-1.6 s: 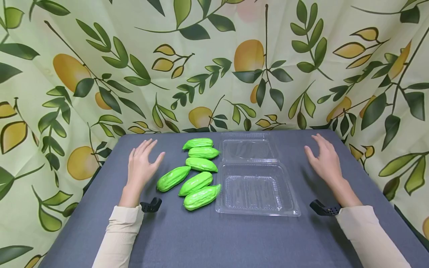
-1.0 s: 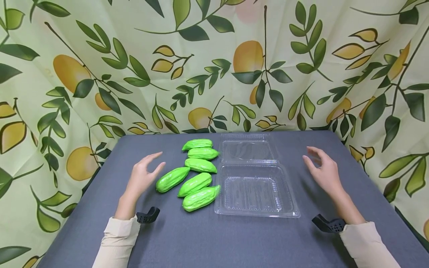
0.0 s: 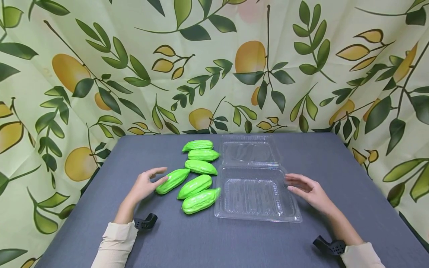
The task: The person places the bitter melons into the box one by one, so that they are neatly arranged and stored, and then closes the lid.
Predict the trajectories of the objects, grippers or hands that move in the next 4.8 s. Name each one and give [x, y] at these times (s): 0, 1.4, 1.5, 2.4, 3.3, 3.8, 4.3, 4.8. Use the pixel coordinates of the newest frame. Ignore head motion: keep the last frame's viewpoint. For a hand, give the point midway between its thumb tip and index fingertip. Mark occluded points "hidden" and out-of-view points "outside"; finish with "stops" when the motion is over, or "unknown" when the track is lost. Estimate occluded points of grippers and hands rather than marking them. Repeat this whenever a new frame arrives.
green bitter melon: [172, 181] [170, 178] [170, 177] [176, 176] [189, 181] [197, 182] [205, 181] [216, 181]
left hand: [167, 174] [169, 176] [169, 175] [174, 173] [186, 178] [194, 179] [203, 178] [213, 179]

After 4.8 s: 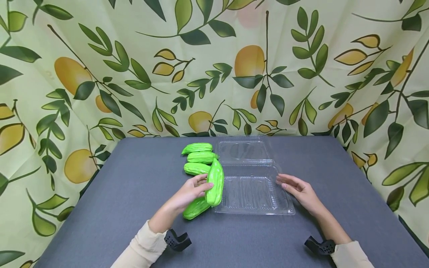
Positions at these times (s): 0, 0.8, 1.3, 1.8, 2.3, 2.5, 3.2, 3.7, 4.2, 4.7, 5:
green bitter melon: [215, 183] [229, 182] [239, 182] [250, 183] [259, 184] [264, 185] [269, 187] [272, 191] stops
left hand: [212, 181] [227, 179] [239, 180] [250, 181] [260, 183] [265, 185] [271, 187] [273, 191] [269, 192] [265, 190] [263, 189]

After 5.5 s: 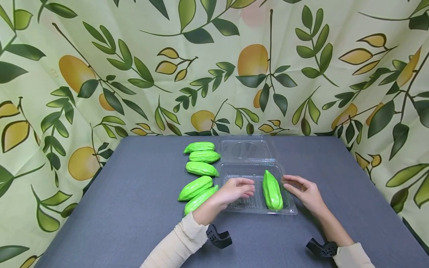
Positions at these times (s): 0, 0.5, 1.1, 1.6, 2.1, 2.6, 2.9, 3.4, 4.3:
left hand: [257, 187] [243, 186] [223, 183] [208, 177] [197, 174] [197, 181] [198, 183] [199, 186] [197, 183]

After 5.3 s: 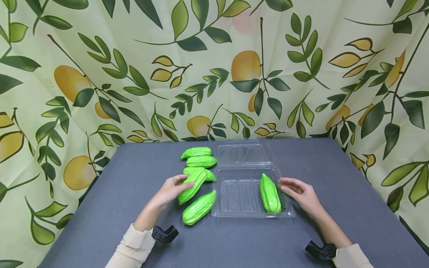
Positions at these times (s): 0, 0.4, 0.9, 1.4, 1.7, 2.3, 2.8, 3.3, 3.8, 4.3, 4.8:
green bitter melon: [192, 186] [193, 184] [197, 184] [202, 183] [208, 183] [216, 183] [224, 183] [230, 183] [236, 184] [243, 184] [250, 188]
left hand: [192, 180] [192, 178] [196, 177] [201, 178] [206, 178] [215, 179] [223, 178] [232, 180] [238, 181] [246, 181] [253, 184]

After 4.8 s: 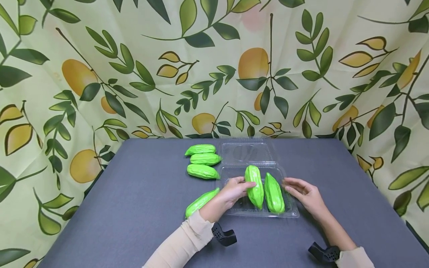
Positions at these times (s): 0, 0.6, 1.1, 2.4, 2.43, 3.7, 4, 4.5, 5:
left hand: [257, 183] [262, 188] [262, 189] [255, 192] [255, 192] [240, 187] [234, 185] [224, 184] [215, 185]

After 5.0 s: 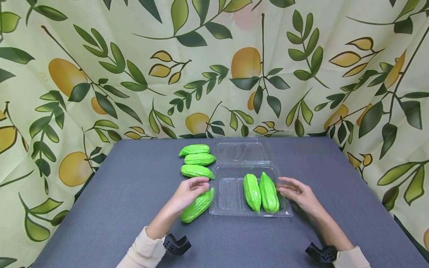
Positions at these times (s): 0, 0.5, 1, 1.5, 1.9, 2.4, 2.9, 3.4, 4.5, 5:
green bitter melon: [198, 206] [198, 206] [198, 206] [198, 206] [199, 207] [199, 207] [197, 205] [195, 203] [191, 192] [191, 189]
left hand: [210, 185] [201, 187] [198, 193] [201, 200] [202, 202] [203, 204] [202, 202] [199, 199] [193, 187] [192, 183]

